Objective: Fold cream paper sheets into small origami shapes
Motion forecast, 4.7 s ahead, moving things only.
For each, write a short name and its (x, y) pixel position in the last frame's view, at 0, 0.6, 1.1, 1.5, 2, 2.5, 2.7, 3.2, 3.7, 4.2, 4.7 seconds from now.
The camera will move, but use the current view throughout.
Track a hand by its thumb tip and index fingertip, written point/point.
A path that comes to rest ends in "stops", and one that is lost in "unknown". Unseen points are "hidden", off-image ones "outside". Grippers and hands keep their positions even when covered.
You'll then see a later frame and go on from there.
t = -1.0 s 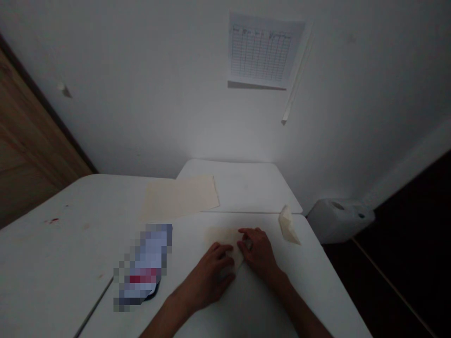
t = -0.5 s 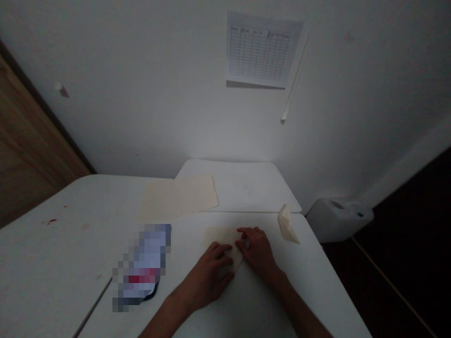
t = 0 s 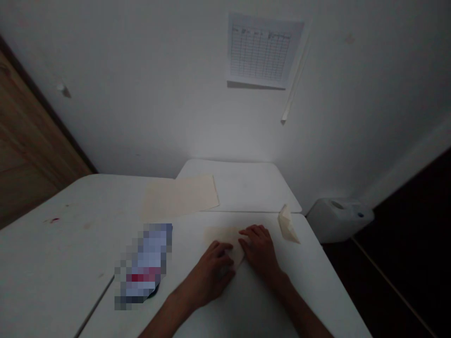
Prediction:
right hand: (242, 240)/(240, 235) (245, 280)/(235, 278) (249, 281)/(237, 275) (250, 262)/(241, 257) (242, 242)/(238, 237) (241, 242)/(239, 240) (242, 243)/(239, 240) (241, 243)/(239, 238) (241, 242)/(239, 236) (248, 279)/(236, 274) (248, 279)/(236, 275)

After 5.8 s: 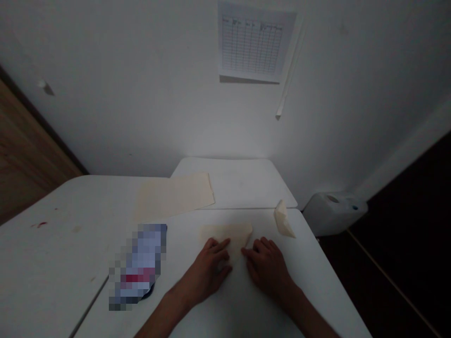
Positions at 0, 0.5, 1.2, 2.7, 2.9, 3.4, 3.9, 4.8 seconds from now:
left hand: (227, 267)/(231, 266) (228, 266)/(230, 267) (229, 263)/(229, 269) (214, 249)/(217, 251) (212, 248)/(213, 251) (210, 238)/(210, 243) (216, 236)/(221, 229) (217, 236)/(224, 224)
right hand: (250, 260)/(242, 253) (258, 243)/(252, 237) (242, 257)/(231, 242) (237, 242)/(233, 239) (237, 241)/(233, 239) (238, 237)/(236, 238) (238, 237)/(232, 223) (239, 238)/(237, 230)

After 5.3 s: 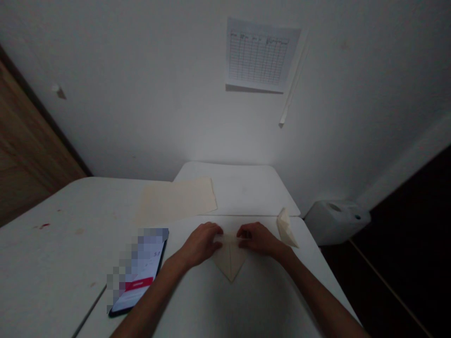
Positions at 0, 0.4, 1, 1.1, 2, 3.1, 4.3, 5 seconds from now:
left hand: (218, 244)/(222, 235) (218, 244)/(220, 247) (215, 250)/(220, 252) (216, 251)/(220, 253) (221, 257)/(230, 253) (224, 258)/(227, 254) (223, 260)/(230, 247) (223, 259)/(230, 247)
right hand: (241, 246)/(238, 239) (237, 249)/(234, 241) (237, 248)/(233, 248) (237, 248)/(234, 249) (243, 253)/(234, 249) (247, 257)/(236, 244) (255, 254)/(243, 243) (264, 252)/(256, 243)

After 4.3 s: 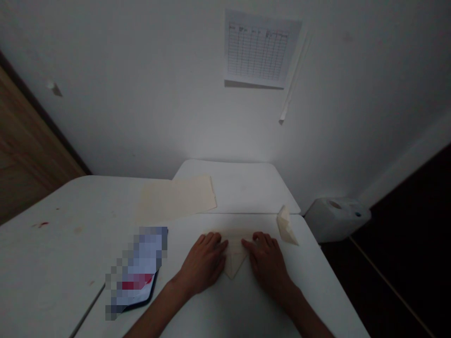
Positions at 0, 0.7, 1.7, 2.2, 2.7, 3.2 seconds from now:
partly folded cream paper: (233, 248) (233, 248) (230, 250) (230, 250) (224, 250) (224, 250)
left hand: (222, 258)/(230, 245) (222, 257)/(230, 245) (226, 255)/(229, 248) (223, 252)/(230, 244) (211, 252)/(213, 245) (204, 254)/(205, 246)
right hand: (254, 252)/(243, 241) (264, 250)/(256, 241) (236, 249)/(229, 243) stops

